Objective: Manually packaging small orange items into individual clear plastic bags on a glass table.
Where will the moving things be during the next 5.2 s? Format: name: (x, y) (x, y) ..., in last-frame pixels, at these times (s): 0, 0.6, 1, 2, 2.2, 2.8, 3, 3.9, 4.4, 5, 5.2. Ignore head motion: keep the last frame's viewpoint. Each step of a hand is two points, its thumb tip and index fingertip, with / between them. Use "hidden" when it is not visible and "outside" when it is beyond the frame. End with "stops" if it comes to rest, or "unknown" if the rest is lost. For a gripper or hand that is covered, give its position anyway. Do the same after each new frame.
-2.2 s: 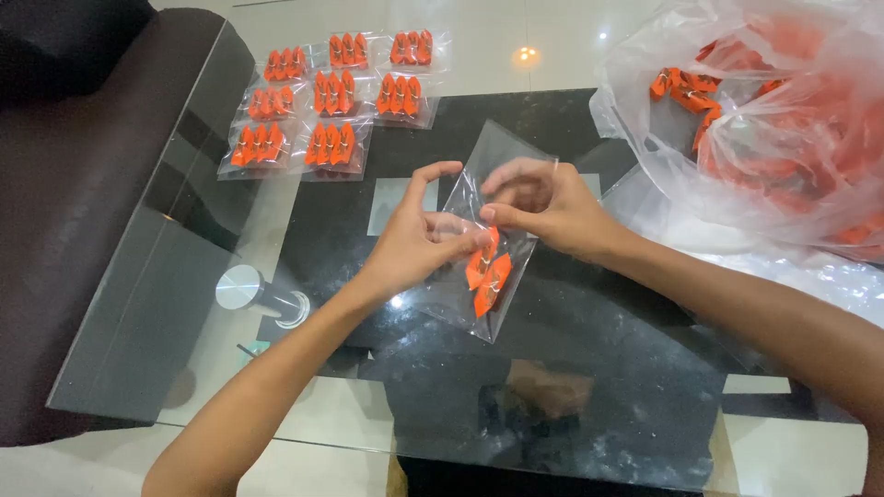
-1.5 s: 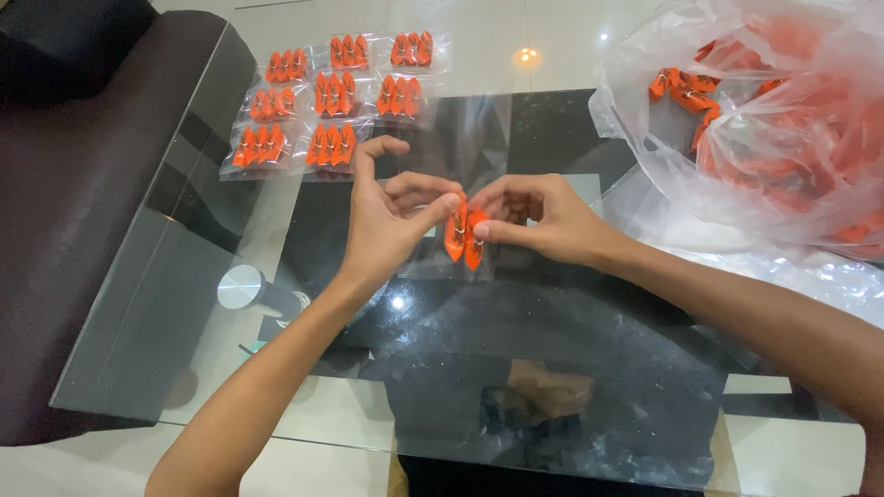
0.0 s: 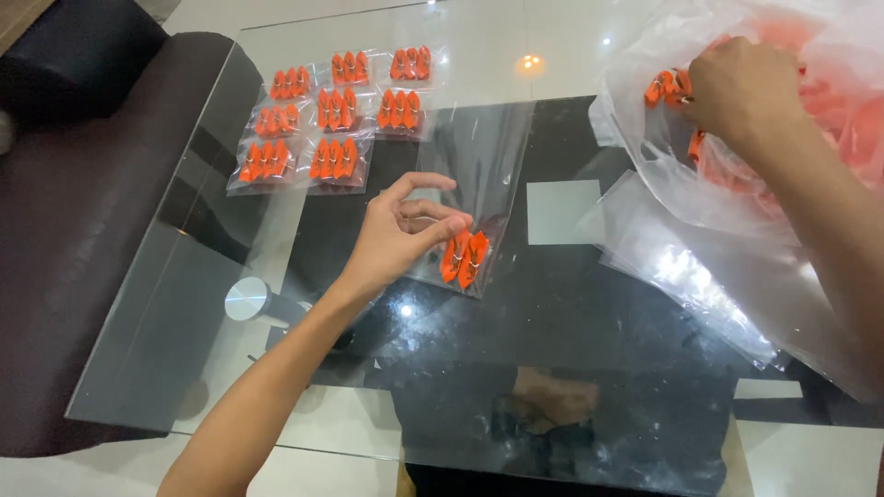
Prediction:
clear plastic bag: (477, 197) (475, 211) (485, 211) (490, 237) (496, 242) (491, 262) (490, 260) (476, 261) (476, 255) (473, 262) (472, 264)
orange clothespin: (454, 255) (450, 267) (455, 276) (460, 297) (459, 301) (459, 312) (460, 310) (453, 307) (452, 305) (449, 315) (446, 315)
orange clothespin: (472, 260) (467, 274) (472, 285) (477, 306) (475, 312) (471, 325) (472, 324) (468, 316) (467, 315) (464, 324) (462, 324)
orange clothespin: hidden (684, 51) (582, 88) (522, 215) (534, 235) (526, 257) (520, 264) (501, 227) (499, 224) (490, 234) (489, 237)
left hand: (462, 221)/(455, 190) (458, 221)/(459, 195) (467, 235)/(465, 202) (474, 248)/(484, 226) (477, 252)/(488, 230) (481, 261)/(493, 243) (479, 259)/(492, 240) (483, 247)/(488, 231) (480, 250)/(487, 219) (488, 256)/(491, 222) (486, 257)/(491, 226)
right hand: (683, 101)/(731, 104) (677, 66)/(687, 45) (608, 98)/(594, 66) (543, 148)/(537, 155) (543, 157)/(553, 196) (568, 235)/(559, 232) (570, 249)/(539, 259) (542, 213)/(487, 198) (545, 206)/(517, 208) (528, 212)/(513, 214) (532, 220)/(514, 227)

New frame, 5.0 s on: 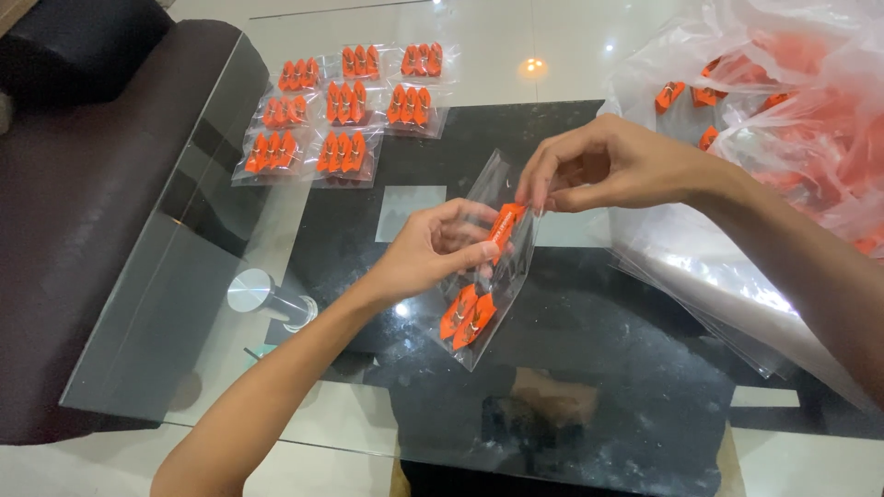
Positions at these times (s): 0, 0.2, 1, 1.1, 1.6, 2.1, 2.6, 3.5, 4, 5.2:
clear plastic bag: (485, 260) (484, 261) (488, 259) (487, 260) (485, 261) (486, 268) (484, 269) (480, 255) (460, 217) (474, 177)
orange clothespin: (459, 312) (457, 312) (457, 310) (460, 311) (458, 309) (458, 312) (454, 312) (460, 303) (458, 280) (474, 234)
orange clothespin: (474, 322) (472, 322) (474, 320) (475, 321) (473, 318) (471, 323) (468, 323) (477, 311) (477, 284) (493, 236)
orange clothespin: (503, 232) (502, 235) (503, 233) (504, 229) (497, 233) (497, 238) (495, 244) (457, 255) (439, 277) (457, 236)
left hand: (500, 254)/(503, 220) (498, 255)/(503, 224) (497, 248)/(504, 221) (501, 258)/(502, 215) (499, 252)/(499, 210) (498, 257)/(496, 209) (500, 259)/(498, 206) (493, 244)/(487, 188) (463, 202)/(463, 170) (465, 202)/(458, 172)
right hand: (543, 211)/(528, 213) (547, 219)/(529, 226) (557, 224)/(527, 227) (541, 207)/(522, 207) (528, 217)/(506, 210) (523, 230)/(503, 219) (516, 232)/(503, 229) (513, 186)/(484, 179) (499, 187)/(477, 192) (493, 206)/(487, 210)

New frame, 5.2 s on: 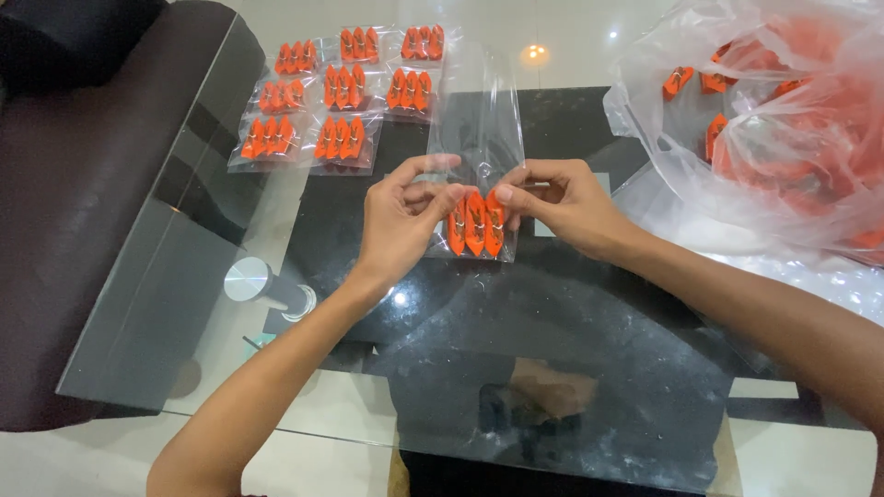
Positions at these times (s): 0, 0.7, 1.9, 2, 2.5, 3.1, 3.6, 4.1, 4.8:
clear plastic bag: (475, 163) (478, 160) (481, 193) (479, 187) (489, 189) (487, 176) (436, 135) (413, 149) (414, 147)
orange clothespin: (475, 222) (474, 214) (481, 205) (477, 197) (491, 195) (491, 185) (437, 136) (409, 147) (414, 140)
orange clothespin: (495, 224) (492, 214) (499, 202) (495, 194) (509, 191) (510, 181) (454, 132) (424, 150) (428, 143)
orange clothespin: (457, 224) (455, 215) (463, 206) (460, 198) (473, 199) (472, 188) (420, 141) (395, 144) (402, 140)
left hand: (466, 189)/(459, 158) (466, 187)/(459, 162) (454, 180)/(450, 167) (453, 180)/(447, 163) (474, 217)/(458, 160) (476, 213)/(463, 167) (423, 168)/(407, 127) (381, 159)/(372, 138) (414, 181)/(433, 167)
right hand: (495, 193)/(488, 197) (511, 175)/(537, 117) (520, 162)/(518, 138) (513, 166)/(522, 125) (504, 180)/(513, 149) (495, 194)/(502, 155) (506, 177)/(511, 147) (511, 183)/(507, 154) (509, 187)/(504, 163)

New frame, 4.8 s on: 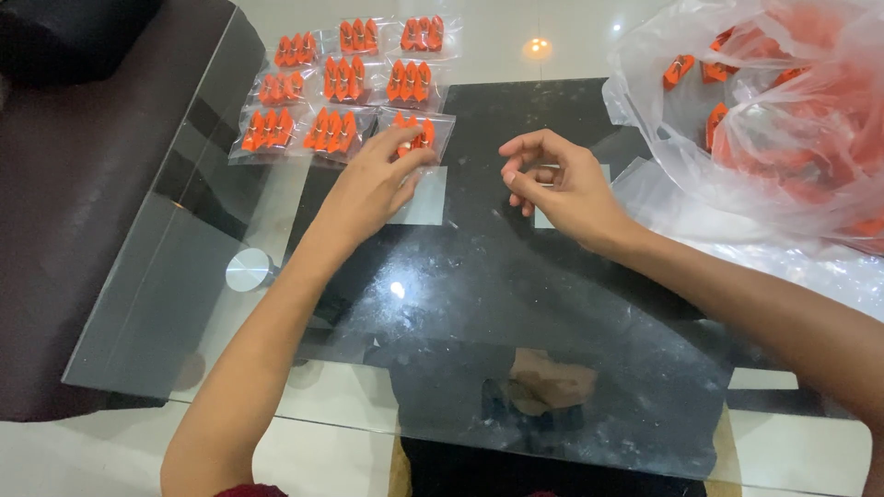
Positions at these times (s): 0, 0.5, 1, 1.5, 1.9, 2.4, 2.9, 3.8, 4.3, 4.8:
clear plastic bag: hidden hidden hidden hidden hidden (705, 268) (595, 274) (488, 226) (425, 159) (488, 236)
left hand: (413, 173)/(432, 159) (448, 182)/(439, 148) (463, 187)/(443, 131) (466, 190)/(446, 136) (467, 190)/(453, 136) (463, 195)/(457, 149) (487, 216)/(487, 155) (491, 238)/(481, 219) (429, 154)/(406, 167) (431, 149)/(374, 118)
right hand: (507, 179)/(503, 155) (508, 180)/(501, 158) (507, 180)/(500, 161) (482, 225)/(477, 222) (508, 214)/(516, 218) (678, 245)/(661, 227) (575, 195)/(584, 188) (538, 166)/(548, 126) (513, 201)/(507, 174) (533, 193)/(533, 207)

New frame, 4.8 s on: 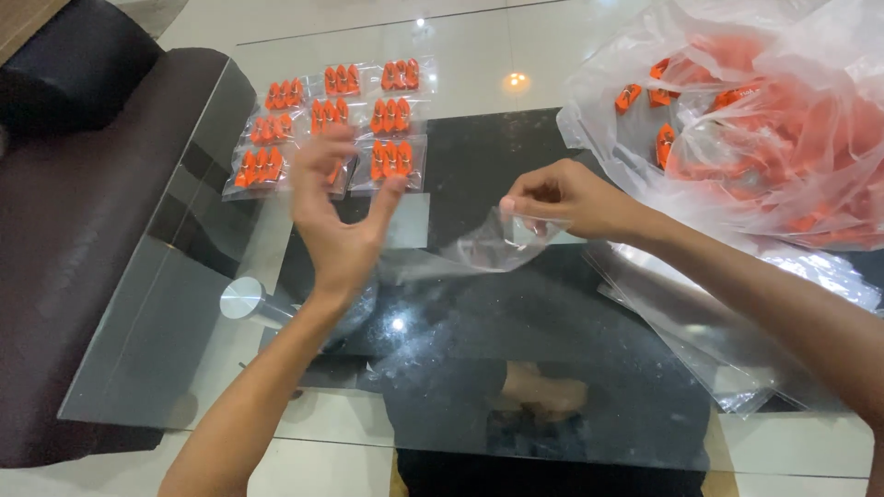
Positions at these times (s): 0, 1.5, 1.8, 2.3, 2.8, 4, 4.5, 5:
clear plastic bag: (467, 251) (453, 272) (454, 276) (453, 277) (448, 276) (470, 253) (465, 225) (468, 216)
orange clothespin: (664, 145) (656, 98) (534, 162) (526, 211) (501, 232) (486, 264) (481, 237) (486, 231)
left hand: (408, 173)/(355, 149) (457, 225)/(462, 205) (459, 229)/(464, 203) (462, 231)/(463, 203) (463, 230)/(460, 209) (473, 272)/(454, 191) (466, 240)/(437, 177) (473, 247)/(445, 179)
right hand: (504, 209)/(506, 222) (635, 114)/(643, 92) (544, 176)/(525, 156) (537, 219)/(515, 199) (515, 223)/(504, 212) (506, 201)/(495, 194) (485, 237)/(477, 210) (485, 223)/(486, 208)

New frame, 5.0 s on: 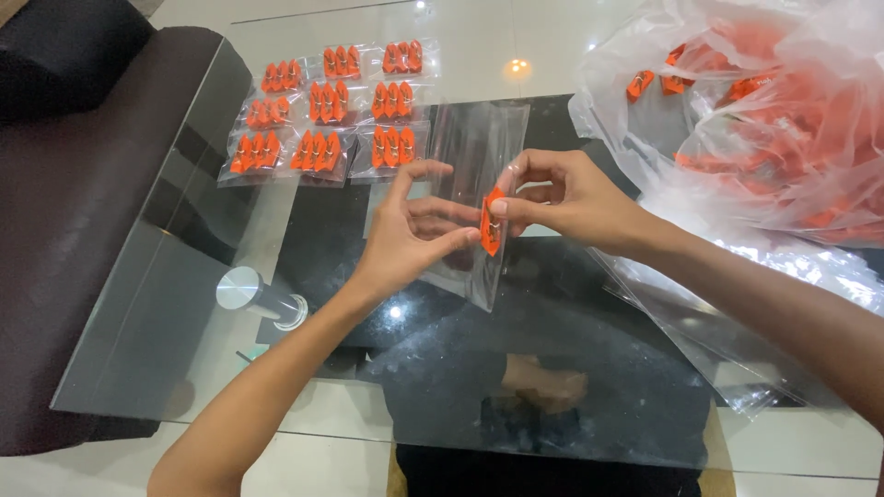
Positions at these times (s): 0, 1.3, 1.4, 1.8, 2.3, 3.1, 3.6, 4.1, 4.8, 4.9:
clear plastic bag: (472, 206) (470, 206) (475, 213) (479, 224) (476, 230) (478, 254) (480, 261) (480, 261) (483, 257) (470, 245)
orange clothespin: (492, 222) (479, 236) (482, 243) (483, 260) (484, 265) (490, 286) (487, 291) (489, 288) (492, 290) (492, 273)
orange clothespin: (639, 84) (638, 84) (636, 88) (653, 84) (544, 148) (524, 206) (512, 238) (487, 253) (477, 273) (475, 257)
left hand: (477, 238)/(449, 167) (481, 250)/(483, 207) (482, 258)/(487, 219) (484, 275)/(489, 229) (487, 278)/(494, 232) (484, 302)/(495, 207) (484, 304)/(495, 209) (483, 307)/(494, 205) (488, 275)/(498, 214) (483, 260)/(488, 201)
right hand: (491, 213)/(491, 198) (616, 119)/(622, 99) (634, 108)/(636, 100) (642, 95)/(638, 81) (562, 159)/(538, 144) (548, 181)/(542, 182) (558, 201)/(522, 220) (535, 197)/(507, 236) (538, 145)/(496, 242) (552, 121)/(500, 204)

